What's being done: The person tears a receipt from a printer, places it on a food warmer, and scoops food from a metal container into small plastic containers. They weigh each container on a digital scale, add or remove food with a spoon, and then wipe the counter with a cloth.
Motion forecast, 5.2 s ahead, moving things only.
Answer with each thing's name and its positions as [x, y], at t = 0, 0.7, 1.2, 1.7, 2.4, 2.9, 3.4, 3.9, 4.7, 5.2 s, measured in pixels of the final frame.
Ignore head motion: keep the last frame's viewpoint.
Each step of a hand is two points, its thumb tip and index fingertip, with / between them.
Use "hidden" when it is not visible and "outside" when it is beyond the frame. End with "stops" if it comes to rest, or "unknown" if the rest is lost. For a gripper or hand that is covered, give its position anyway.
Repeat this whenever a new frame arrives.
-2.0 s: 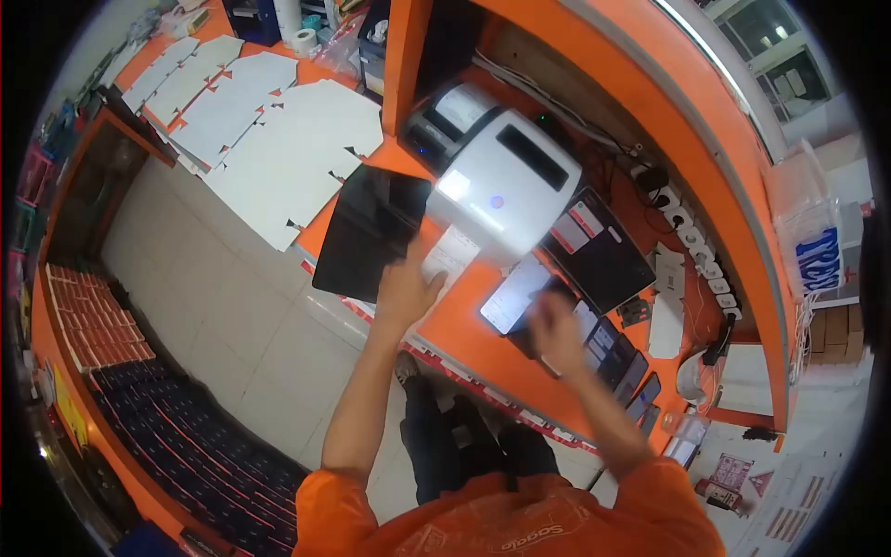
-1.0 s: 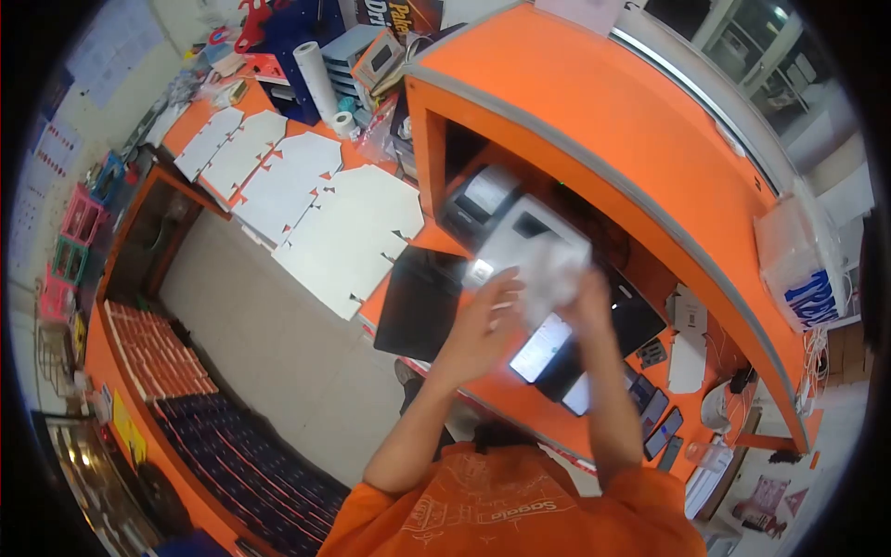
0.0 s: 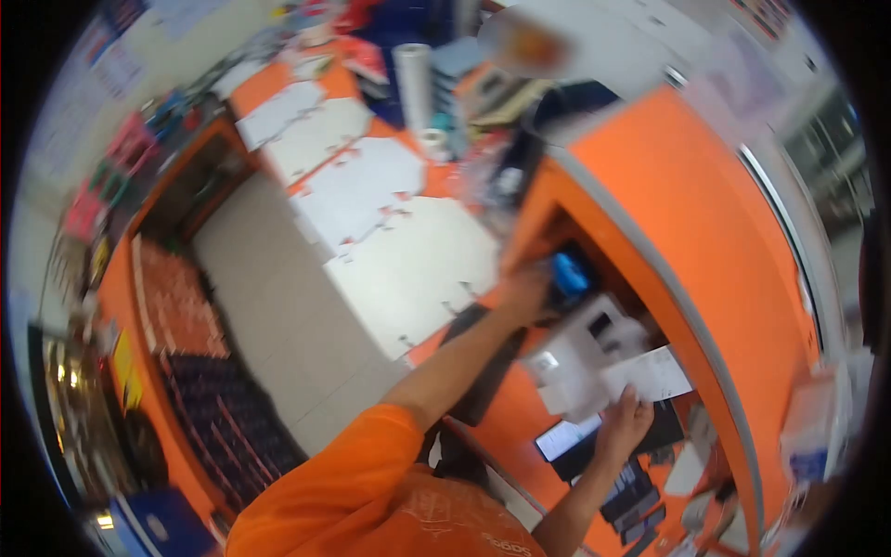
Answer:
printed paper receipt: [649, 376] [211, 526] [158, 543] [117, 473] [102, 470] [120, 522] [111, 531] [100, 521] hidden hidden
curled paper receipt: hidden [264, 531] [180, 536] [131, 462] [93, 410] hidden hidden hidden hidden hidden
left hand: [556, 312]/[549, 280] [188, 537]/[184, 520] [149, 551]/[148, 546] [106, 462]/[107, 464] [90, 466]/[92, 468] unknown
right hand: [620, 391]/[626, 382] [254, 537]/[259, 528] [151, 539]/[156, 538] [111, 460]/[112, 459] [79, 418]/[74, 414] unknown

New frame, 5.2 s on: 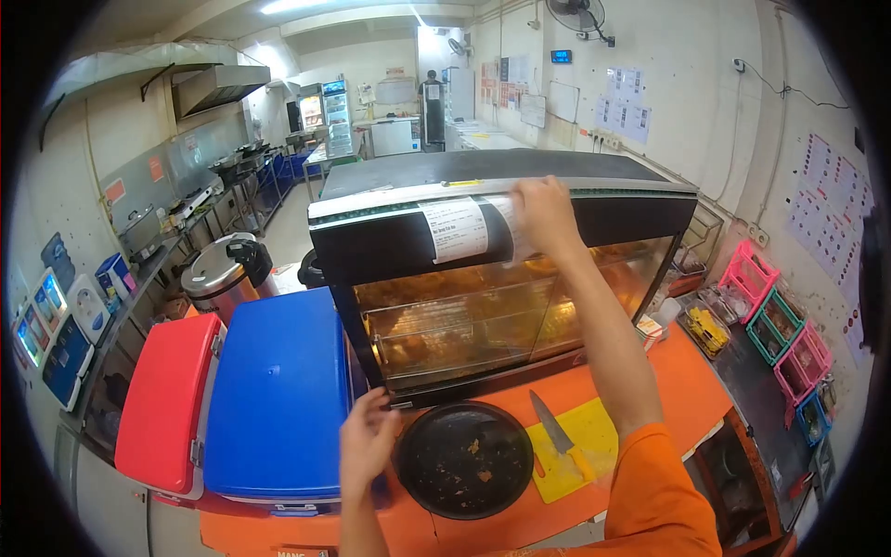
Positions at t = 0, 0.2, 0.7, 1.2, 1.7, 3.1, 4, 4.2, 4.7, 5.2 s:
sliding glass warmer door: [452, 320] [454, 324] [508, 313] [592, 301] stops
rectangular steel food pan: hidden hidden hidden hidden [497, 272] [499, 352] [470, 478] stops
black serving spoon: hidden hidden hidden hidden hidden [489, 327] [484, 460] [475, 481] [478, 479] [491, 498]
left hand: [397, 413]/[381, 388] [412, 354]/[376, 338] [447, 354]/[435, 328] [489, 271]/[491, 267] [466, 261]/[465, 256] [474, 387]/[472, 372] [446, 501]/[448, 491] [447, 501]/[447, 491] [450, 505]/[448, 495] [455, 508]/[450, 500]
right hand: [516, 198]/[518, 196] [526, 217]/[521, 198] [502, 344]/[502, 330] [525, 282]/[541, 264] [545, 391]/[550, 377] [524, 349]/[534, 327] [488, 468]/[484, 463] [481, 487]/[476, 482] [482, 483]/[476, 478] [487, 502]/[485, 499]

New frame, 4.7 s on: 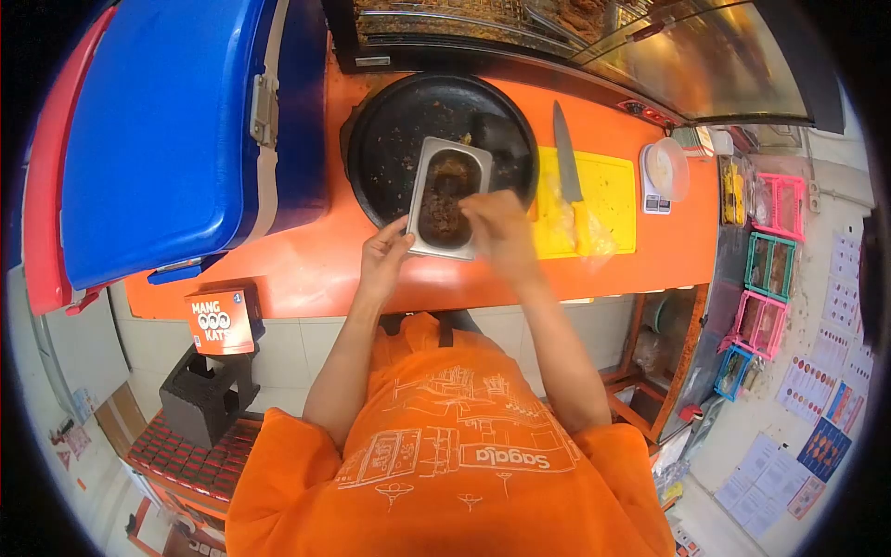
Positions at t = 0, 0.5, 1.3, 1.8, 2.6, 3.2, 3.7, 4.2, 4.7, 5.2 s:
rectangular steel food pan: [450, 198] [448, 201] [456, 205] [452, 203] [452, 204] [450, 199] [458, 205] [456, 202] [460, 208] [523, 260]
black serving spoon: [469, 209] [481, 252] [480, 245] [467, 267] [477, 252] [466, 245] [472, 241] [475, 240] [489, 256] [626, 346]
left hand: [412, 237]/[412, 217] [418, 245]/[414, 227] [422, 252]/[416, 233] [422, 248]/[417, 229] [422, 246]/[416, 228] [424, 246]/[416, 227] [431, 253]/[422, 234] [433, 251]/[425, 231] [430, 254]/[424, 234] [432, 387]/[426, 330]
right hand: [473, 219]/[467, 207] [473, 257]/[471, 249] [478, 243]/[476, 238] [468, 276]/[461, 265] [481, 261]/[477, 253] [474, 250]/[466, 242] [469, 247]/[465, 236] [474, 242]/[472, 233] [495, 259]/[490, 250] [675, 397]/[674, 389]

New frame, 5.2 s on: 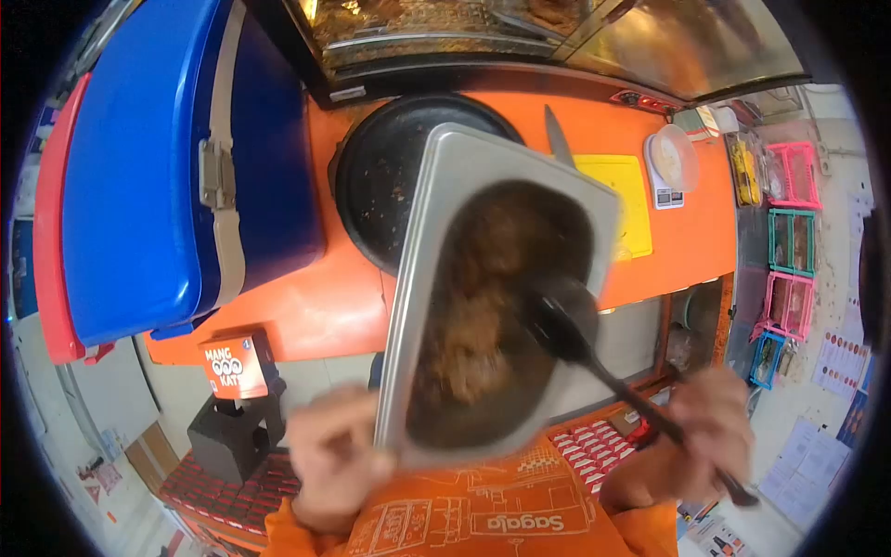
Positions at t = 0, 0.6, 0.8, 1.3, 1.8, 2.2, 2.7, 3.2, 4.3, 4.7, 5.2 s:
rectangular steel food pan: [494, 299] [608, 336] [573, 293] [449, 210] [429, 205] [433, 213] [430, 215] [426, 217] [416, 214] [414, 213] [409, 207]
black serving spoon: [624, 390] [723, 431] [676, 345] [549, 229] [474, 245] [456, 257] [478, 251] [470, 264] [449, 251] [467, 244] [454, 254]
left hand: [395, 447]/[393, 385] [453, 556]/[460, 477] [469, 432]/[454, 355] [403, 284]/[401, 244] [393, 254]/[397, 230] [396, 261]/[401, 239] [396, 264]/[403, 241] [395, 269]/[400, 244] [391, 267]/[394, 244] [388, 266]/[391, 244] [385, 259]/[386, 238]
right hand: [683, 448]/[683, 437] [746, 516]/[754, 493] [696, 360]/[685, 343] [586, 226]/[560, 225] [482, 249]/[476, 239] [468, 261]/[461, 249] [494, 251]/[489, 248] [478, 264]/[473, 257] [448, 258]/[446, 250] [468, 246]/[465, 240] [456, 254]/[454, 248]

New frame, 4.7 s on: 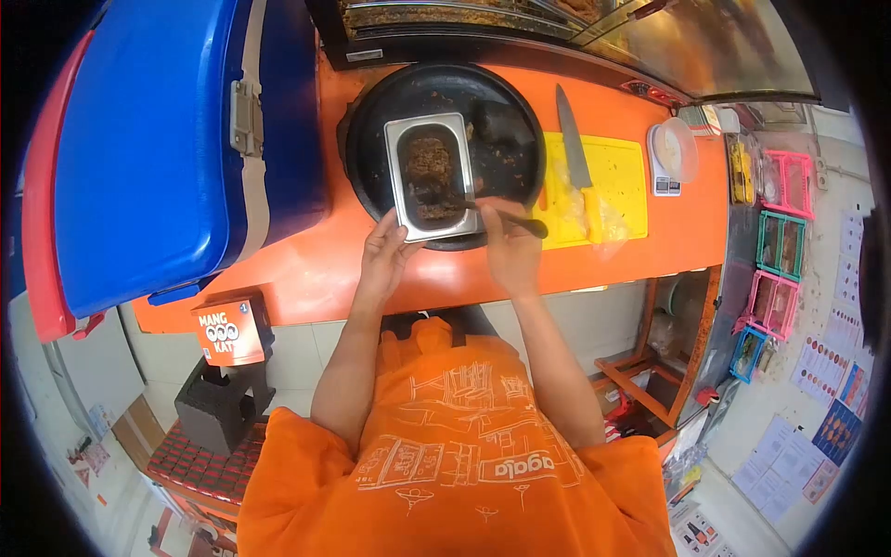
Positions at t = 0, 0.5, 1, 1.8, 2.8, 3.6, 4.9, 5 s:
black serving spoon: [484, 210] [472, 219] [488, 218] [499, 205] [483, 205] [507, 206] [528, 214] [494, 223]
right hand: [485, 212]/[482, 206] [474, 220]/[472, 213] [494, 214]/[489, 209] [509, 212]/[505, 205] [479, 213]/[480, 209] [525, 206]/[514, 204] [540, 210]/[533, 205] [497, 221]/[493, 217]

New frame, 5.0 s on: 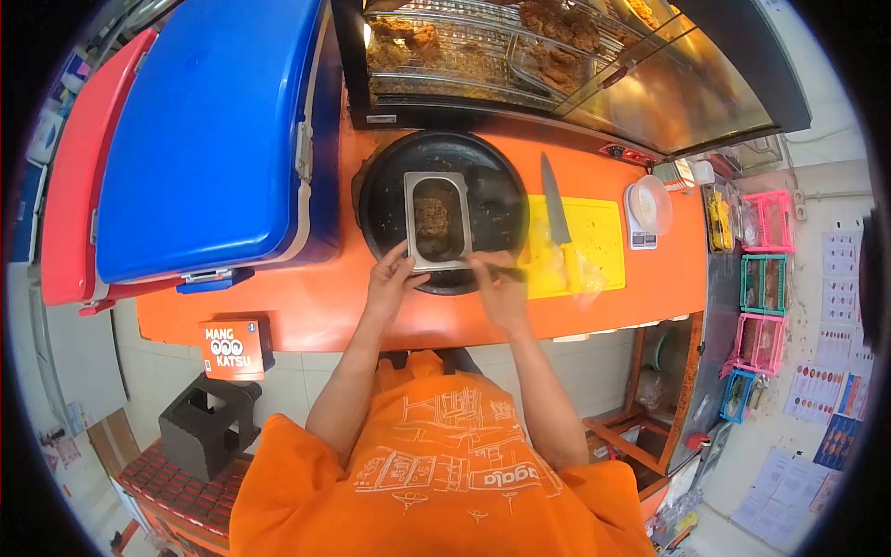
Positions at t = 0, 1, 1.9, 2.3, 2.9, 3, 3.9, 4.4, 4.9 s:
black serving spoon: [480, 263] [490, 258] [634, 275] [646, 316] [629, 323] [631, 320] [537, 275] [494, 256] [494, 256]
small piece of brown meat: hidden hidden hidden hidden hidden hidden [532, 303] [671, 370] [704, 438]
left hand: [411, 258]/[411, 241] [388, 253]/[388, 238] [517, 209]/[523, 212] [558, 199]/[588, 206] [606, 207]/[648, 211] [603, 204]/[640, 207] [489, 213]/[571, 198] [661, 325]/[689, 272] [710, 408]/[729, 377]
right hand: [483, 261]/[480, 259] [491, 257]/[487, 252] [671, 303]/[659, 289] [674, 342]/[669, 333] [643, 352]/[650, 345] [643, 350]/[649, 344] [567, 291]/[577, 283] [657, 391]/[670, 384] [700, 452]/[707, 446]

